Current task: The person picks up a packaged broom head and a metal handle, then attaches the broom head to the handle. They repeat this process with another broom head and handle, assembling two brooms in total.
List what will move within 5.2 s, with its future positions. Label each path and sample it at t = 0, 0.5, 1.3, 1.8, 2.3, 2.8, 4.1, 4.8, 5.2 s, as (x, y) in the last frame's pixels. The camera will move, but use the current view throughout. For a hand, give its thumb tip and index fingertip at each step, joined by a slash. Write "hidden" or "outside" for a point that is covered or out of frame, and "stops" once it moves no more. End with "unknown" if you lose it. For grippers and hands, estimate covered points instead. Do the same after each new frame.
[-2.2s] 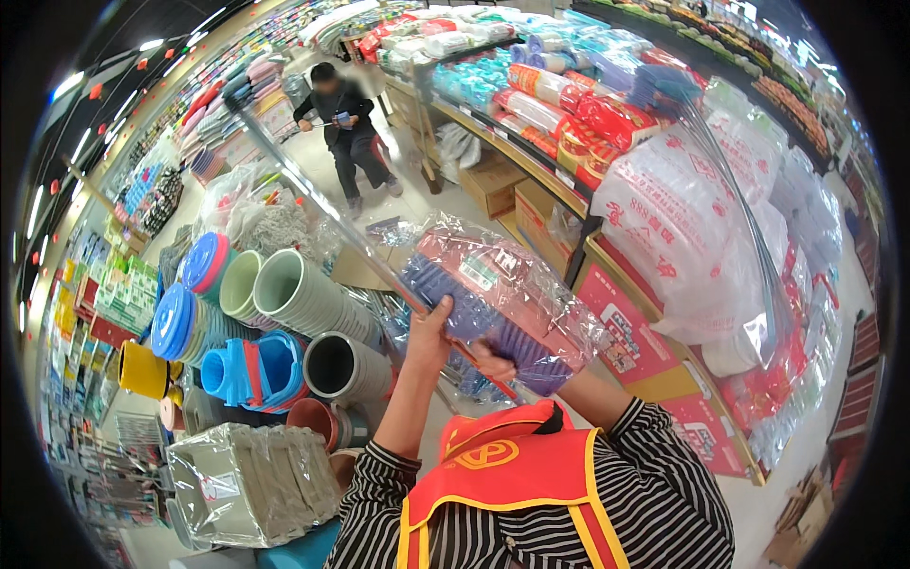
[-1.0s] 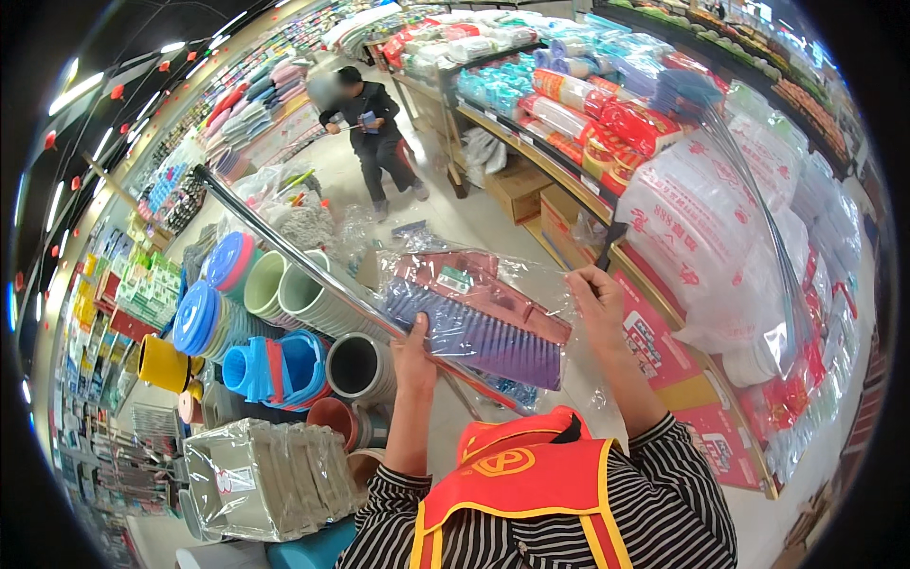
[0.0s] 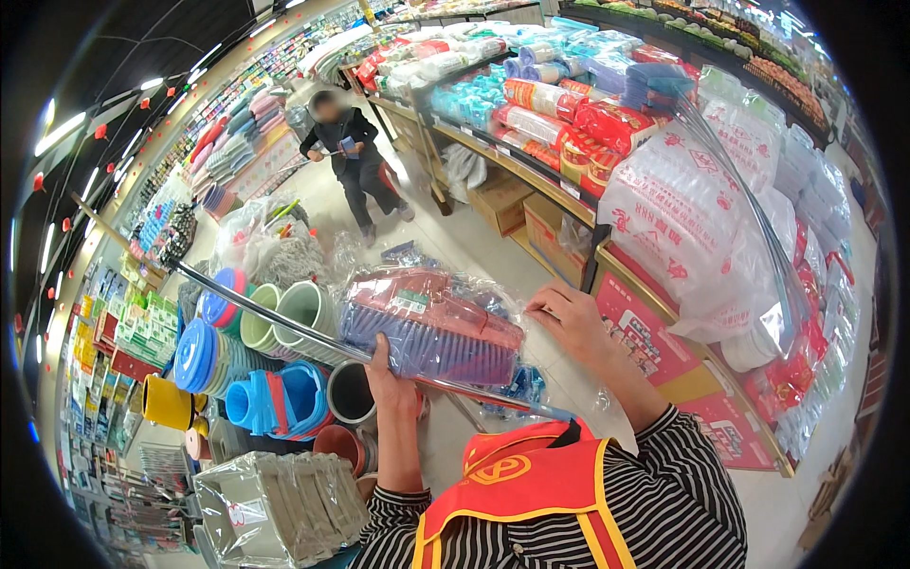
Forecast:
pink broom head with blue bristles: (432, 324) (431, 320) (457, 325) (480, 319) (498, 313) (506, 310) (509, 342) (486, 379) (500, 417)
chrome metal broom handle: (341, 347) (347, 346) (348, 353) (370, 341) (392, 337) (400, 325) (381, 309) (276, 389) (280, 443)
clear plastic wrapper: (441, 319) (439, 314) (465, 319) (487, 313) (501, 304) (508, 301) (514, 340) (499, 384) (506, 417)
left hand: (382, 337)/(379, 323) (380, 332)/(380, 318) (408, 346)/(397, 332) (427, 339)/(419, 328) (441, 338)/(441, 335) (451, 339)/(457, 350) (461, 355)/(450, 324) (403, 388)/(381, 359) (416, 494)/(382, 463)
right hand: (532, 313)/(535, 306) (546, 310)/(549, 303) (545, 309)/(544, 313) (579, 287)/(565, 294) (582, 275)/(574, 274) (602, 270)/(582, 280) (556, 309)/(548, 311) (598, 427)/(597, 425) (687, 512)/(682, 518)

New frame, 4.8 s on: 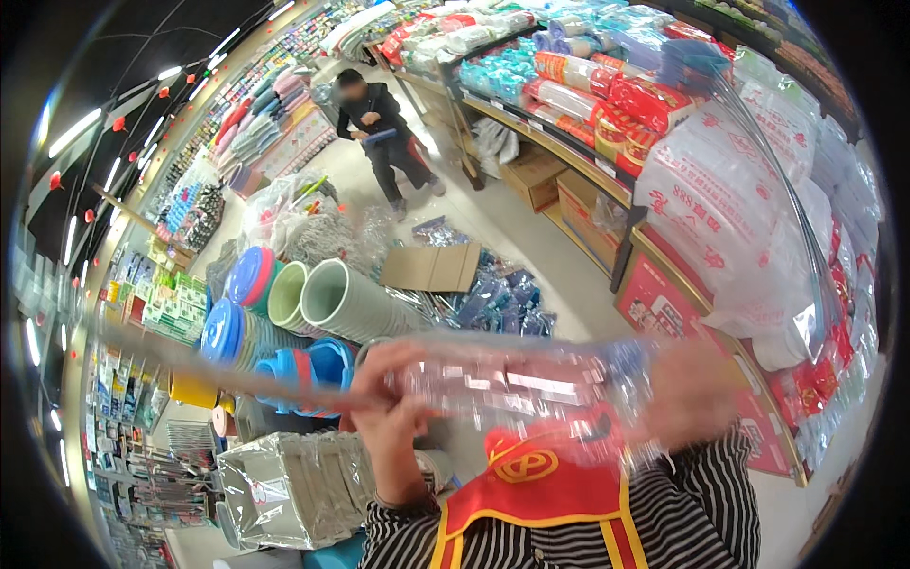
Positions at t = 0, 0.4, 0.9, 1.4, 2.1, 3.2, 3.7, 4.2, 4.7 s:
pink broom head with blue bristles: (512, 381) (526, 428) (493, 436) (473, 375) (468, 331) (532, 345) (541, 346) (524, 337) (554, 299)
chrome metal broom handle: (291, 391) (296, 449) (312, 539) (286, 393) (388, 281) (496, 258) (541, 288) (448, 296) (398, 309)
clear plastic wrapper: (526, 387) (523, 450) (517, 468) (514, 377) (470, 332) (530, 340) (538, 339) (514, 332) (477, 324)
left hand: (425, 387)/(401, 357) (435, 505)/(400, 474) (423, 483)/(397, 460) (408, 404)/(394, 379) (437, 343)/(420, 324) (513, 340)/(496, 330) (540, 359)/(529, 354) (477, 344)/(478, 347) (429, 332)/(427, 331)
right hand: (627, 437)/(627, 437) (707, 539)/(701, 544) (650, 508)/(649, 519) (604, 491)/(599, 487) (543, 339)/(526, 311) (533, 361)/(544, 324) (541, 360)/(552, 327) (545, 351)/(554, 326) (587, 317)/(581, 307)

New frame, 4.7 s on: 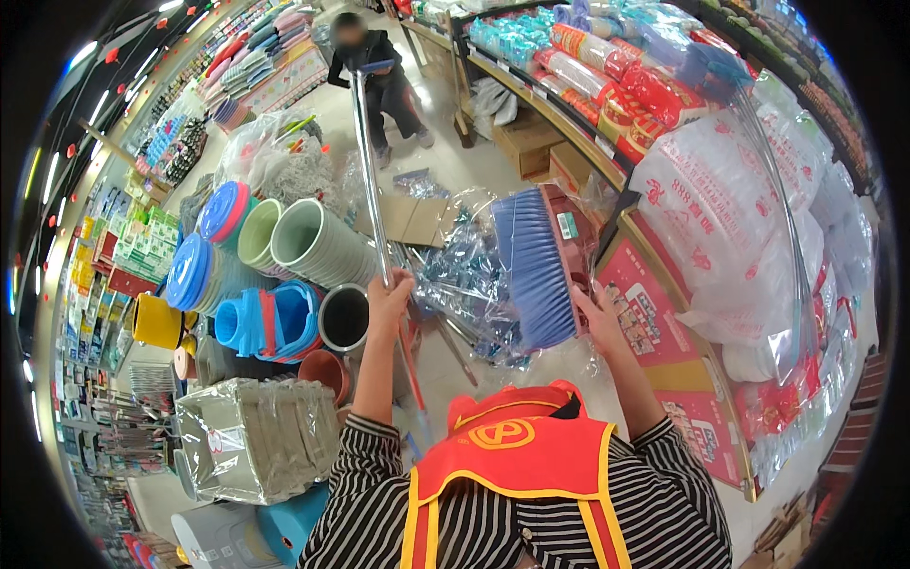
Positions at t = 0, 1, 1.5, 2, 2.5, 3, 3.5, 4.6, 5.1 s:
pink broom head with blue bristles: (546, 266) (516, 274) (523, 306) (490, 303) (485, 347) (426, 323) (446, 330) (469, 340) (469, 355)
chrome metal broom handle: (381, 249) (444, 226) (393, 224) (361, 236) (467, 285) (329, 289) (405, 264) (610, 305) (650, 323)
clear plastic wrapper: (462, 277) (473, 295) (457, 300) (488, 271) (482, 310) (526, 295) (512, 350) hidden hidden
left hand: (410, 278)/(408, 277) (468, 266)/(455, 256) (431, 255)/(426, 253) (403, 266)/(406, 260) (454, 341)/(443, 322) (382, 339)/(373, 330) (419, 339)/(402, 334) (481, 351)/(468, 334) (475, 354)/(462, 328)
right hand: (577, 292)/(572, 280) (552, 307)/(546, 282) (568, 325)/(545, 307) (554, 322)/(546, 297) (538, 341)/(530, 322) (551, 287)/(547, 293) (493, 288)/(502, 253) (624, 299)/(617, 307) (733, 316)/(702, 314)

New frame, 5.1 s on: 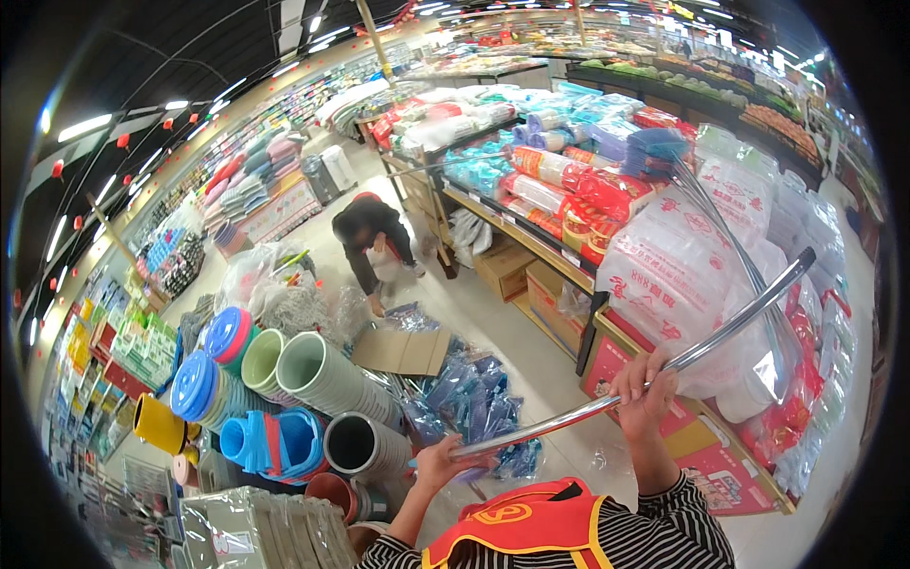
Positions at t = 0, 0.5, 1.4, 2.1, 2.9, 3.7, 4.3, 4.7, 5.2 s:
pink broom head with blue bristles: (469, 462) (450, 475) (467, 365) (471, 344) (369, 371) (366, 369) (365, 366) stops
chrome metal broom handle: (619, 398) (654, 386) (532, 348) (536, 340) (522, 417) (527, 425) stops
left hand: (475, 461)/(459, 440) (448, 476)/(433, 457) (475, 434)/(481, 423) (480, 418)/(481, 389) (370, 422)/(381, 403) (374, 424)/(376, 404) (381, 432)/(372, 408) (384, 430)/(372, 408) (377, 436)/(367, 406)
right hand: (673, 367)/(650, 376) (772, 311)/(755, 324) (513, 372)/(512, 365) (508, 366)/(515, 340) (532, 425)/(533, 416) (531, 431)/(531, 424) (532, 432)/(528, 431) (530, 430)/(524, 421) (531, 440)/(520, 425)

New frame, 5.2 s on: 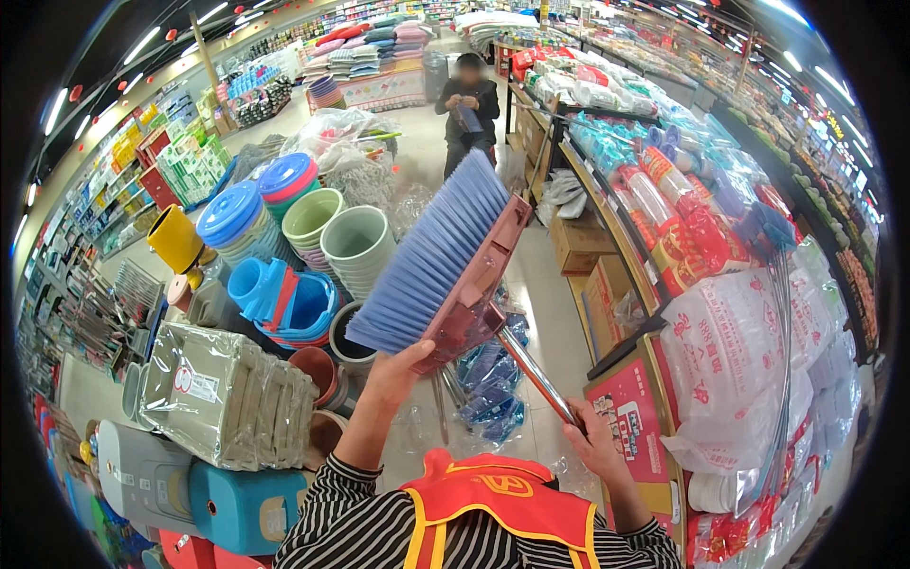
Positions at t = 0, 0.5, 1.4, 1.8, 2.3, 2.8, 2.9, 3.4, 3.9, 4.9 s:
pink broom head with blue bristles: (449, 265) (445, 239) (455, 215) (468, 210) (447, 207) (473, 249) (477, 256) (495, 257) (489, 237) (478, 199)
chrome metal broom handle: (566, 413) (559, 405) (555, 405) (556, 414) (555, 393) (566, 398) (577, 403) (566, 425) (563, 427) (562, 411)
left hand: (431, 349)/(430, 312) (403, 335)/(431, 296) (456, 304)/(457, 266) (457, 306)/(464, 267) (444, 292)/(447, 256) (451, 281)/(462, 274) (457, 288)/(465, 280) (474, 298)/(476, 282) (466, 296)/(472, 274) (456, 303)/(486, 276)
right hand: (566, 422)/(562, 402) (553, 417)/(559, 389) (555, 419)/(548, 394) (563, 418)/(537, 405) (557, 411)/(553, 381) (571, 422)/(576, 385) (578, 421)/(585, 386) (574, 439)/(565, 417) (563, 440)/(564, 412) (557, 431)/(566, 398)

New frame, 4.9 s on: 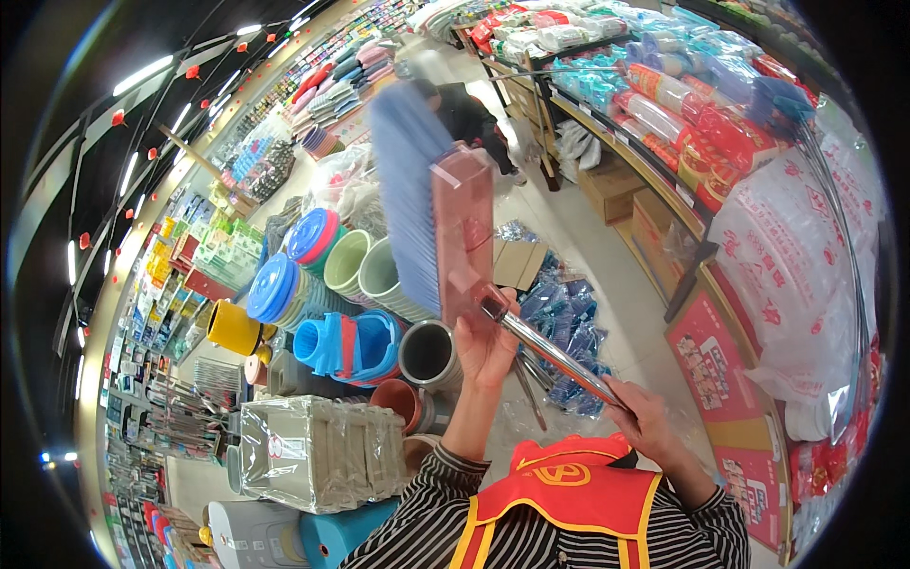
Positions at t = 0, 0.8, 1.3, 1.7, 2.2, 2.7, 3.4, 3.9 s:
pink broom head with blue bristles: (441, 213) (443, 289) (440, 276) (444, 275) (468, 290) (488, 290) (411, 288) (417, 305)
chrome metal broom handle: (606, 393) (628, 385) (599, 416) (599, 408) (617, 394) (601, 414) (605, 393) (616, 373)
left hand: (455, 321)/(480, 282) (456, 332)/(474, 285) (465, 311)/(456, 288) (459, 312)/(465, 292) (492, 298)/(483, 295) (499, 300)/(499, 298) (408, 287)/(417, 286) (428, 297)/(435, 291)
right hand: (606, 414)/(605, 378) (624, 397)/(621, 372) (605, 428)/(594, 402) (599, 421)/(596, 390) (611, 405)/(609, 377) (608, 418)/(595, 412) (631, 425)/(618, 409) (621, 417)/(623, 399)

